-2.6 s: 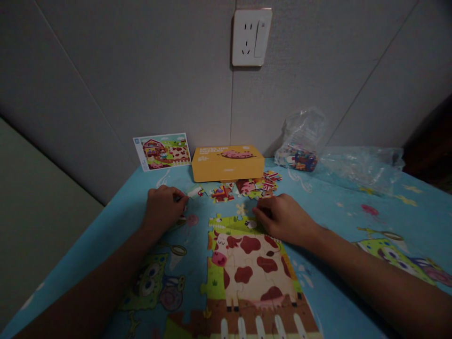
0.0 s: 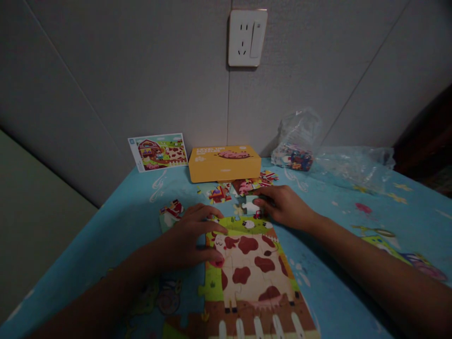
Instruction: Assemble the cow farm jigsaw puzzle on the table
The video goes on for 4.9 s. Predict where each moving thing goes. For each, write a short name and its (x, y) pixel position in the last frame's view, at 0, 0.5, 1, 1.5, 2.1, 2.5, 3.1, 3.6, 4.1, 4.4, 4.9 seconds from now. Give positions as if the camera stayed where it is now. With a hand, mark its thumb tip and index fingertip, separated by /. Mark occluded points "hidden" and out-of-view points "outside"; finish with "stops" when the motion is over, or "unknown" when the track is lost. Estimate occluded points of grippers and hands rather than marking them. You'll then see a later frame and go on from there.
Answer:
right hand: (256, 201)/(257, 204) (255, 204)/(251, 205) (256, 205)/(257, 208) (255, 205)/(252, 205) (255, 215)/(250, 202) (255, 216)/(249, 204) (262, 215)/(263, 220) (265, 221)/(266, 225) (265, 219)/(270, 223) (268, 222)/(272, 226) (270, 225)/(274, 229)

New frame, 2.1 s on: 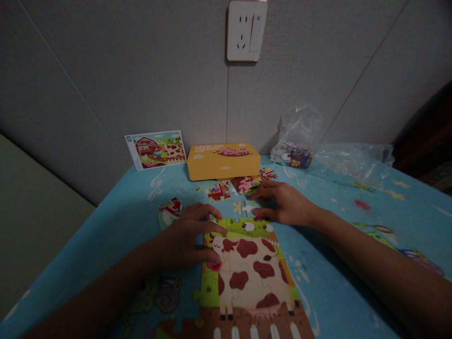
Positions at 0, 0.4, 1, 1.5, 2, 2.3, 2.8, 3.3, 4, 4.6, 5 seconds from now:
pale blue puzzle piece with red roof edge: (167, 218) (167, 218) (167, 218) (167, 218) (167, 218) (167, 218) (167, 218) (174, 211) (183, 202) (191, 209) (190, 206)
left hand: (219, 261)/(226, 237) (218, 261)/(226, 237) (219, 261)/(226, 237) (219, 261)/(226, 237) (219, 260)/(227, 236) (219, 261)/(227, 237) (219, 261)/(226, 237) (176, 197)/(181, 191) (191, 207)/(191, 196) (200, 215)/(189, 192) (199, 208)/(193, 200)
right hand: (254, 212)/(250, 200) (255, 213)/(249, 201) (261, 213)/(262, 217) (264, 219)/(266, 222) (265, 216)/(269, 220) (267, 219)/(271, 223) (269, 223)/(273, 227) (268, 225)/(269, 231) (256, 218)/(259, 223) stops

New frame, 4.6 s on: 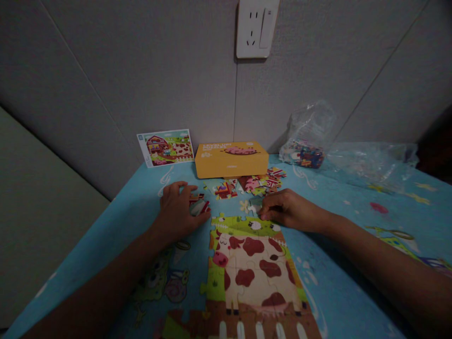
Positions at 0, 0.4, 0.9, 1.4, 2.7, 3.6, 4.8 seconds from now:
pale blue puzzle piece with red roof edge: (198, 206) (198, 203) (209, 201) (227, 207) (238, 207) (221, 209) (216, 199)
left hand: (207, 212)/(197, 189) (206, 206)/(200, 197) (210, 200)/(207, 203) (216, 214)/(220, 202) (222, 224)/(234, 210) (200, 194)/(206, 187) (210, 207)/(219, 190)
right hand: (262, 216)/(266, 222) (262, 217)/(266, 222) (260, 217)/(262, 222) (250, 210)/(246, 207) (248, 204)/(245, 208) (250, 208)/(238, 201) (248, 213)/(238, 210)

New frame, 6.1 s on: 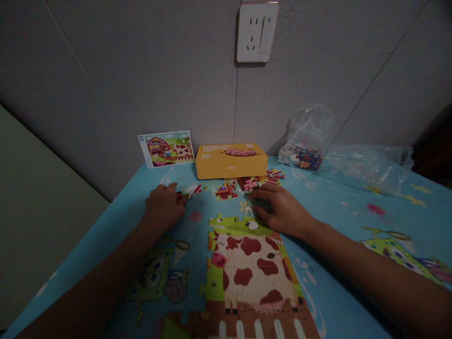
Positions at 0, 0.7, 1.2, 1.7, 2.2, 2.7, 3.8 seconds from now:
partly assembled cow puzzle: (250, 278) (247, 288) stops
red barn window puzzle piece: (179, 197) (174, 192) (234, 224) (241, 212) (239, 211) stops
left hand: (183, 198)/(175, 186) (181, 191)/(174, 185) (230, 217)/(228, 215) (218, 221)/(228, 206) (222, 224)/(234, 200) (222, 224)/(231, 211) (222, 229)/(236, 213)
right hand: (255, 207)/(248, 199) (252, 211)/(247, 206) (240, 237)/(243, 236) (248, 202)/(246, 206) (246, 205)/(244, 203) (246, 209)/(241, 204) (246, 209)/(240, 204)

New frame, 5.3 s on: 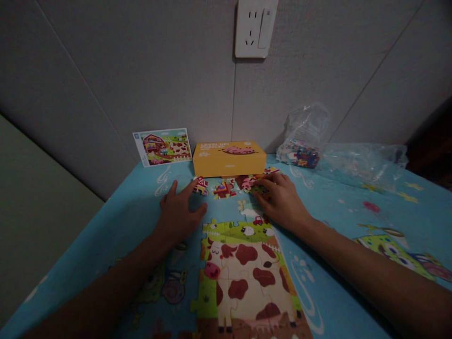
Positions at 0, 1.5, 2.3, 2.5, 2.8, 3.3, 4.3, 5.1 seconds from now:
pink pig puzzle piece: (245, 183) (245, 183) (245, 183) (245, 183) (245, 183) (240, 189) (238, 196) (238, 196)
red and white striped puzzle piece: hidden hidden (269, 182) (269, 182) (268, 182) (266, 182) (291, 164) (296, 177)
left hand: (203, 202)/(196, 180) (195, 191)/(199, 183) (195, 192)/(199, 183) (198, 194)/(198, 184) (199, 199)/(197, 185) (201, 202)/(199, 186) (203, 203)/(203, 188) (202, 203)/(203, 188)
right hand: (256, 192)/(253, 184) (260, 191)/(254, 185) (251, 210)/(247, 210) (255, 197)/(252, 194) (258, 189)/(257, 179) (257, 192)/(260, 171) (283, 165)/(294, 161) (268, 190)/(262, 175)

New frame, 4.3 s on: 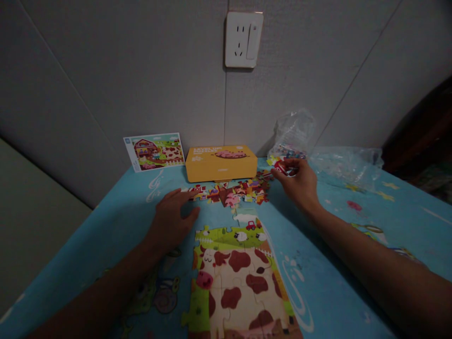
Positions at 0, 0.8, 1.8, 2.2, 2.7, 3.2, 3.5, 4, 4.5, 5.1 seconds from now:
red barn window puzzle piece: (198, 192) (198, 192) (198, 192) (198, 192) (198, 192) (198, 192) (198, 192) (198, 192) (188, 187) (187, 188)
pink pig puzzle piece: (230, 198) (230, 198) (230, 198) (230, 198) (230, 198) (230, 198) (227, 205) (218, 209) (204, 200) (204, 200)
red and white striped puzzle piece: (280, 168) (285, 179) stops
green and red puzzle piece: (257, 196) (257, 196) (265, 182) (264, 184) (262, 187) (271, 183) (283, 196) hidden hidden hidden
left hand: (196, 207)/(196, 192) (195, 207)/(196, 193) (197, 209)/(198, 196) (196, 208)/(198, 197) (197, 208)/(198, 197) (196, 208)/(198, 198) (204, 213)/(210, 203) (214, 231)/(227, 217) (207, 219)/(212, 207) (211, 231)/(221, 220)
right hand: (273, 169)/(284, 164) (260, 193)/(254, 179) (260, 187)/(262, 176) (244, 201)/(245, 183) (256, 190)/(255, 183) (270, 181)/(272, 176) (242, 203)/(234, 194) (253, 193)/(247, 185) (247, 195)/(240, 185) (246, 199)/(236, 189)

